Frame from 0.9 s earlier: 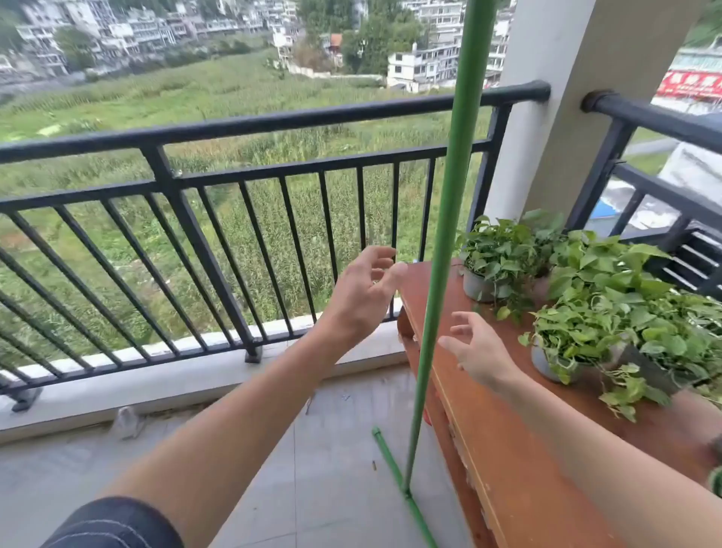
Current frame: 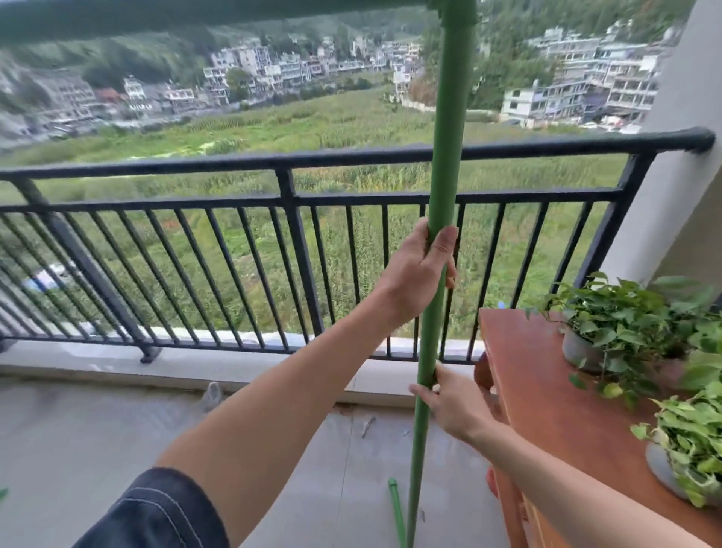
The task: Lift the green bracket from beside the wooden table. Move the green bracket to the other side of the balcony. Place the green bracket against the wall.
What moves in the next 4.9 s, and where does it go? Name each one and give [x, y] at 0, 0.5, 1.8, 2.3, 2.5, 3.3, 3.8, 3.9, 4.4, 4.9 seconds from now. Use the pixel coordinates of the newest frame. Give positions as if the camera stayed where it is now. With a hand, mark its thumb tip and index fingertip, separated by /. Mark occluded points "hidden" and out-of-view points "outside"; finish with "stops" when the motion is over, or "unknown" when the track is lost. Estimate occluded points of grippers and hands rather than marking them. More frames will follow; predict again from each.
green pipe bracket frame: [441, 209] [266, 195] outside outside outside [77, 167] [112, 197] outside stops
left hand: [453, 225]/[456, 241] [280, 254]/[287, 269] outside outside outside [89, 175]/[90, 182] [82, 194]/[87, 197] [64, 222]/[71, 227] outside outside
right hand: [408, 383]/[416, 382] [283, 403]/[297, 403] outside/[17, 405] outside/[5, 391] [25, 363]/[46, 360] [129, 272]/[139, 271] [138, 272]/[148, 273] [142, 285]/[149, 287] [48, 393]/[44, 399] outside

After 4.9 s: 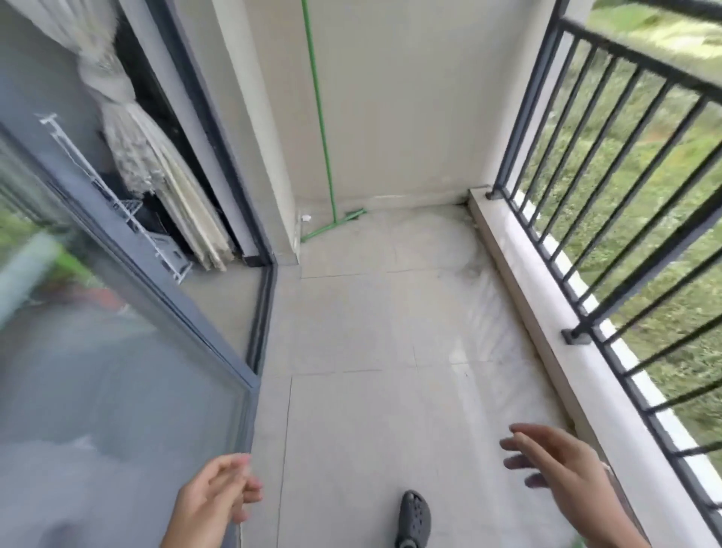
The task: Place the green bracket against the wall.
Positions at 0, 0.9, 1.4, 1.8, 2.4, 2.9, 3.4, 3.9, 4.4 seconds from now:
green pipe bracket frame: [320, 119] [320, 119] [320, 119] [320, 119] outside outside outside outside outside
left hand: [247, 474]/[254, 468] [236, 170]/[239, 166] [264, 106]/[266, 107] [281, 41]/[283, 43] outside outside outside outside outside
right hand: [519, 440]/[511, 436] [353, 163]/[350, 159] [352, 114]/[351, 112] [340, 67]/[338, 65] [309, 43]/[315, 46] [366, 32]/[369, 35] [414, 26]/[419, 28] [454, 28]/[457, 29] [457, 30]/[461, 30]

